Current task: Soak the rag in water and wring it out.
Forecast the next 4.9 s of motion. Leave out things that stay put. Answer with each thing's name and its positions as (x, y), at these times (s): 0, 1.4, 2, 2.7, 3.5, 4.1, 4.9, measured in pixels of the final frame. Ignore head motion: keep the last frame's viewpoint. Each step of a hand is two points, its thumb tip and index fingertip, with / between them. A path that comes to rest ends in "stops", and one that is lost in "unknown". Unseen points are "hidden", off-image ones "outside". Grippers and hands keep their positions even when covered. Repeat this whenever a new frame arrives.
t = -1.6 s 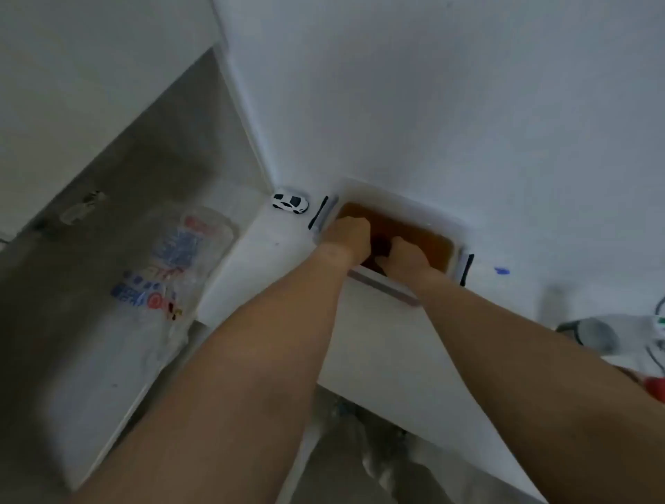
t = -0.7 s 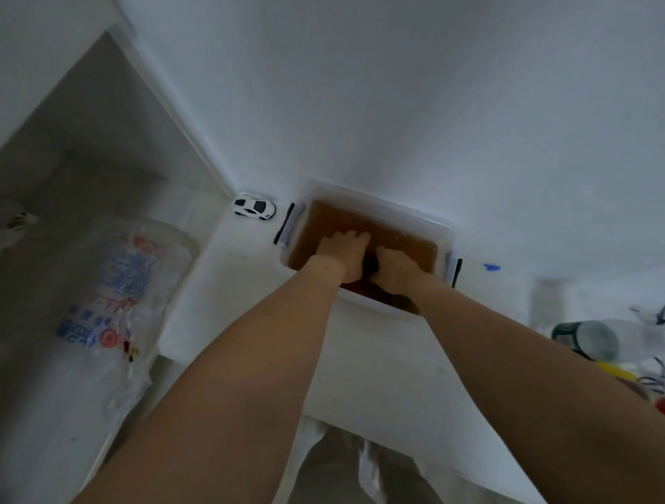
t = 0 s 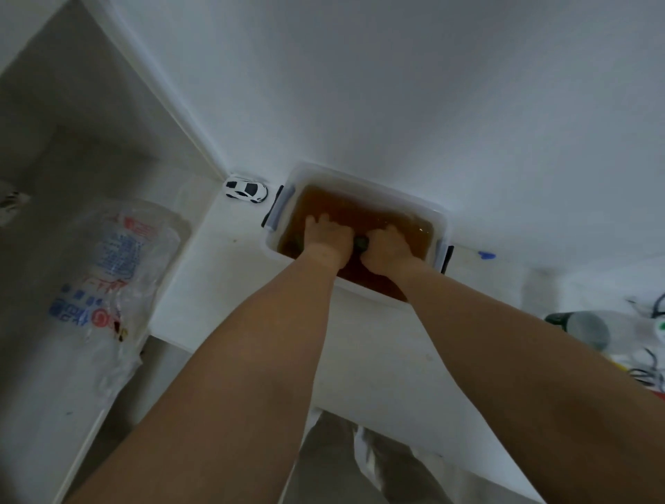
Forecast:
teal knitted rag: (359, 244) hidden (368, 224) hidden hidden hidden outside
left hand: (341, 248)/(346, 240) (349, 227)/(346, 209) (351, 243)/(366, 196) (354, 250)/(350, 232) (358, 228)/(358, 221) (343, 214)/(337, 203) outside
right hand: (367, 252)/(367, 250) (360, 197)/(353, 222) (364, 207)/(355, 218) (355, 215)/(351, 223) (363, 203)/(360, 200) (348, 190)/(347, 200) outside

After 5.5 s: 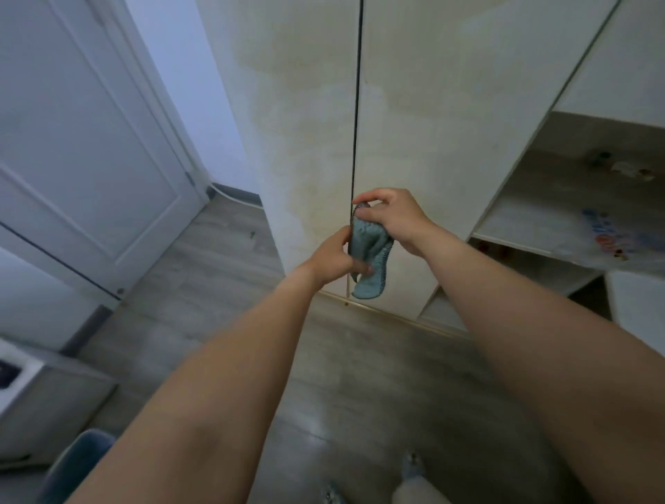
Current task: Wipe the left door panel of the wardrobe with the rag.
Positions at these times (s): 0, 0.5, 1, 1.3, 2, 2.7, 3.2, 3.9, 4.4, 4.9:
teal knitted rag: (370, 253) (281, 203) (217, 175) (214, 157) (276, 131) outside outside hidden hidden hidden
left hand: (372, 269)/(367, 238) (273, 171)/(283, 179) (204, 168)/(205, 165) (196, 140)/(190, 138) (257, 107)/(256, 130) outside outside unknown
right hand: (356, 213)/(354, 205) (319, 177)/(290, 223) (233, 176)/(239, 163) (241, 159)/(250, 161) (290, 131)/(293, 131) outside outside unknown

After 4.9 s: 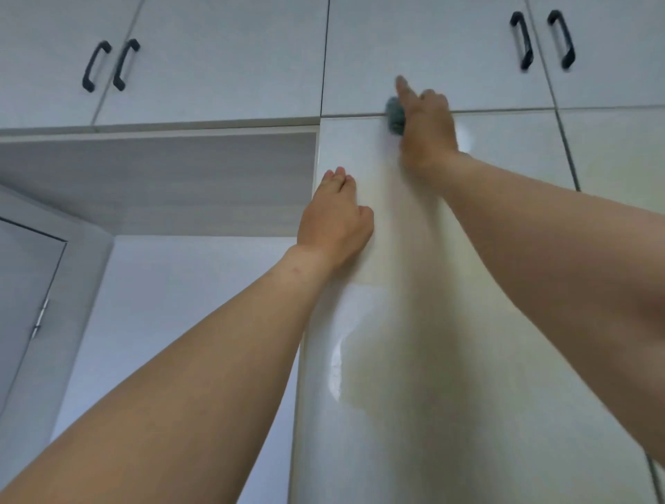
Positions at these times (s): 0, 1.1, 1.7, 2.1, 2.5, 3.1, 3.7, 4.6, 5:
teal knitted rag: (396, 114) (418, 134) (327, 160) (553, 154) (570, 168) (414, 161) (335, 209) (539, 217) (508, 220)
left hand: (354, 205)/(345, 172) (339, 234)/(321, 198) (341, 239)/(324, 197) (363, 253)/(334, 210) (361, 259)/(335, 214) (331, 279)/(314, 236) (334, 282)/(317, 236) (354, 281)/(322, 244) (327, 311)/(310, 258)
right hand: (417, 120)/(408, 90) (416, 146)/(414, 149) (335, 177)/(333, 169) (532, 167)/(546, 163) (556, 181)/(561, 161) (405, 174)/(406, 172) (334, 225)/(328, 212) (536, 243)/(527, 219) (505, 232)/(502, 221)

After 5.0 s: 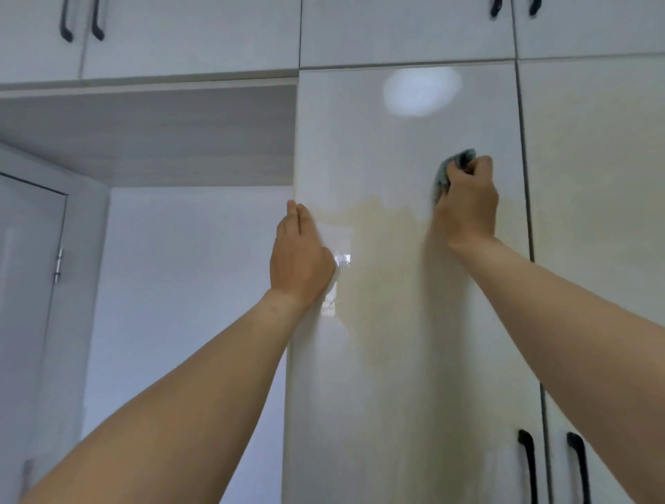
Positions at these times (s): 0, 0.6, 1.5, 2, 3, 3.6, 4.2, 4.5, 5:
teal knitted rag: (455, 167) (296, 223) (447, 209) (468, 199) (314, 256) (348, 249) (450, 242) (446, 261) (410, 262)
left hand: (307, 246)/(293, 203) (284, 269)/(278, 233) (341, 254)/(311, 221) (343, 256)/(305, 222) (286, 300)/(286, 254) (294, 291)/(296, 265) (359, 290)/(320, 247) (355, 285)/(312, 251) (317, 315)/(292, 263)
right hand: (452, 178)/(451, 168) (311, 245)/(294, 227) (458, 238)/(447, 218) (477, 222)/(461, 198) (340, 266)/(312, 256) (358, 277)/(345, 257) (464, 266)/(448, 239) (467, 288)/(447, 261) (425, 298)/(406, 268)

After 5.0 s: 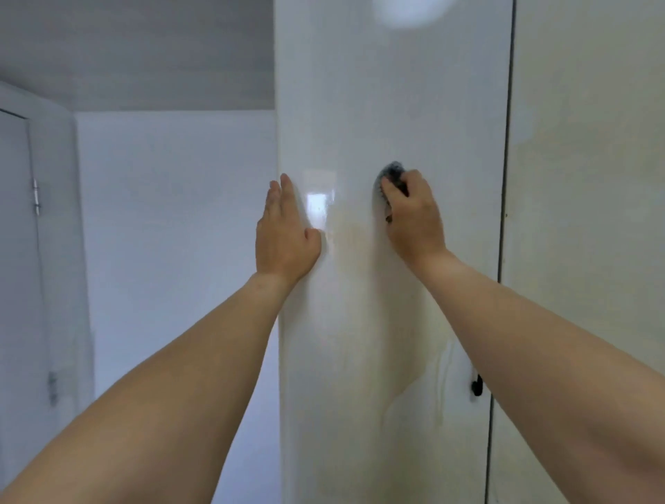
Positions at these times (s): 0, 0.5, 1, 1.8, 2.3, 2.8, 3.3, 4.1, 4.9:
teal knitted rag: (392, 179) (287, 166) (334, 244) (417, 252) (352, 235) (301, 204) (309, 245) (444, 281) (393, 319)
left hand: (304, 229)/(279, 180) (253, 258)/(246, 218) (311, 258)/(295, 213) (339, 244)/(309, 207) (299, 261)/(274, 216) (262, 294)/(271, 277) (269, 313)/(265, 279) (376, 316)/(311, 279) (315, 320)/(281, 288)
right hand: (404, 212)/(388, 184) (311, 196)/(288, 169) (354, 260)/(337, 246) (440, 275)/(424, 261) (369, 253)/(355, 243) (308, 222)/(295, 205) (318, 262)/(310, 253) (441, 299)/(445, 286) (391, 331)/(391, 323)

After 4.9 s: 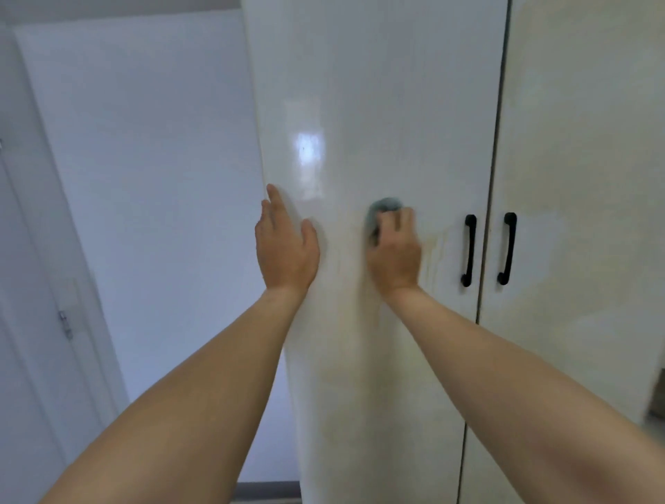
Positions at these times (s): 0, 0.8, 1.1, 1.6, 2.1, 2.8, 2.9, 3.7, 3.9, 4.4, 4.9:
teal knitted rag: (383, 215) (294, 218) (367, 164) (434, 197) (418, 246) (491, 236) (477, 198) (288, 199) (278, 254) (426, 162) (330, 234)
left hand: (304, 219)/(266, 188) (270, 249)/(263, 225) (301, 253)/(274, 217) (354, 255)/(296, 210) (367, 256)/(305, 214) (391, 257)/(342, 202) (387, 257)/(340, 204) (257, 279)/(259, 253) (254, 291)/(263, 271) (292, 291)/(269, 259) (270, 310)/(270, 282)
right hand: (382, 228)/(382, 220) (305, 229)/(297, 223) (366, 181)/(362, 172) (433, 208)/(432, 199) (420, 264)/(420, 250) (493, 252)/(492, 244) (483, 217)/(479, 209) (304, 218)/(290, 211) (291, 261)/(280, 257) (423, 178)/(423, 166) (343, 256)/(330, 230)

